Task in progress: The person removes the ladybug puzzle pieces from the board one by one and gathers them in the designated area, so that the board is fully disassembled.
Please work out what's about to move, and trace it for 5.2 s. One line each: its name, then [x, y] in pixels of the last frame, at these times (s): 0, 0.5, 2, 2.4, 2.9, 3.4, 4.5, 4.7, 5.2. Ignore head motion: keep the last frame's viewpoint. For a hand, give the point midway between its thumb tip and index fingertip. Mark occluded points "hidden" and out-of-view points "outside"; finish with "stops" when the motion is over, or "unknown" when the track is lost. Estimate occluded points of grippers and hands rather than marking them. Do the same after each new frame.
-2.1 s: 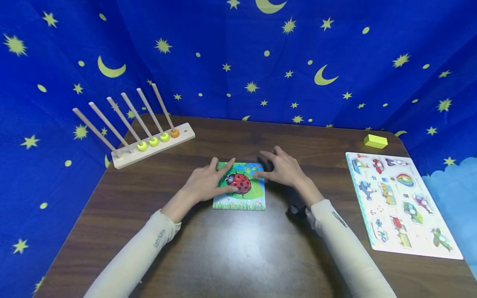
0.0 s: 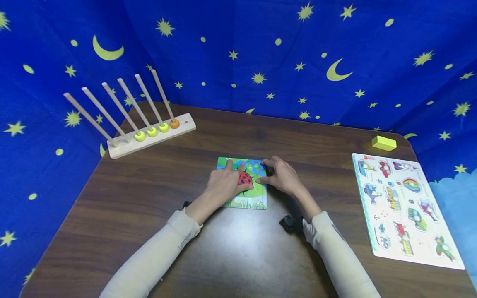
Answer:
blue corner puzzle piece: [256, 167] [257, 167] [258, 169] [259, 170] [279, 170] [311, 169] [337, 175] stops
right hand: [257, 172] [257, 173] [255, 172] [258, 173] [279, 173] [312, 172] [335, 177] [336, 178] [323, 174]

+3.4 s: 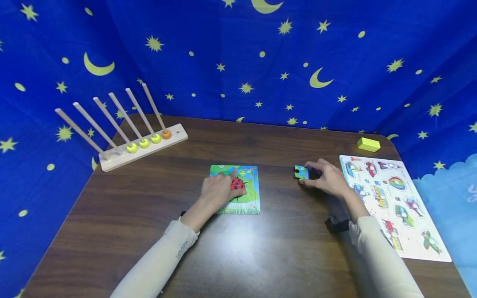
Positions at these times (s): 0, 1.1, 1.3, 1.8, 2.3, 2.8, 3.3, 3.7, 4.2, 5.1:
blue corner puzzle piece: [301, 172] [326, 176] stops
left hand: [240, 181] [240, 181] [240, 181] [240, 181] [228, 177] [225, 179] stops
right hand: [302, 175] [325, 179] [325, 179] [313, 176] [281, 184] [253, 180] [236, 179] stops

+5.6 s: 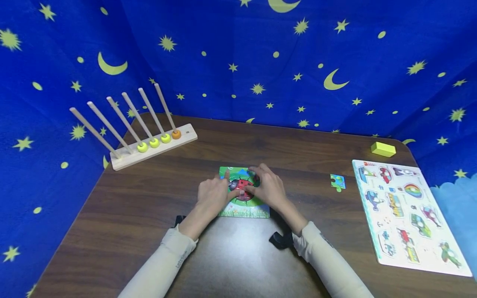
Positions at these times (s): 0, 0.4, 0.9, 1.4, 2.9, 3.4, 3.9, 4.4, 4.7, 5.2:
blue, green and red edge puzzle piece: [244, 175] [251, 175] stops
right hand: [245, 180] [255, 181] stops

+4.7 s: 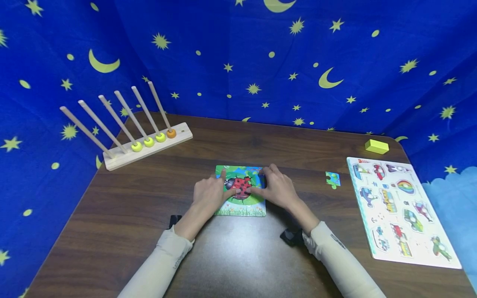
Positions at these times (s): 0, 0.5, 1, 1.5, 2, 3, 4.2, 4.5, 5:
blue, green and red edge puzzle piece: [251, 173] [251, 173] [259, 178] [276, 179] [292, 176] [305, 172] stops
left hand: [230, 179] [229, 180] [230, 180] [230, 179] [231, 179] [230, 180] [226, 178] [220, 181] [220, 182]
right hand: [253, 183] [252, 182] [257, 182] [275, 183] [293, 179] [306, 174] [266, 191] [254, 191] [232, 177]

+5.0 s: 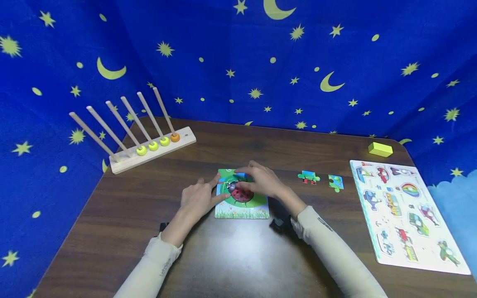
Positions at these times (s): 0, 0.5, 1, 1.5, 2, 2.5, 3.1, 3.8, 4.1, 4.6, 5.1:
green corner puzzle piece: [227, 175] [227, 175] [227, 175] [230, 175] [229, 177] [231, 178] [264, 174] [282, 173] stops
left hand: [223, 185] [222, 185] [222, 184] [222, 185] [222, 184] [223, 185] [222, 185] [222, 184] [222, 184] [223, 185] [241, 191]
right hand: [234, 180] [231, 180] [230, 180] [232, 180] [227, 182] [225, 183] [262, 176] [281, 174] [280, 174] [261, 191] [256, 196]

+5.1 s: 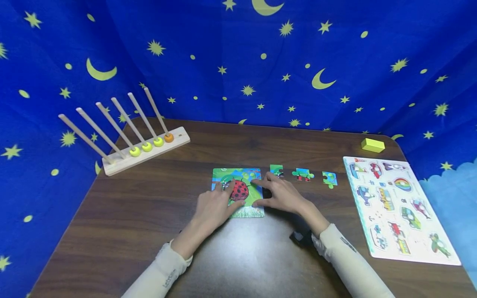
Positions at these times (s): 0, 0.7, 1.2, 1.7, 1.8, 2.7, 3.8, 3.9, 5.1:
left hand: [236, 189] [240, 197] [238, 199] [239, 203] [239, 205] [239, 205] [240, 211] [239, 210] [239, 206]

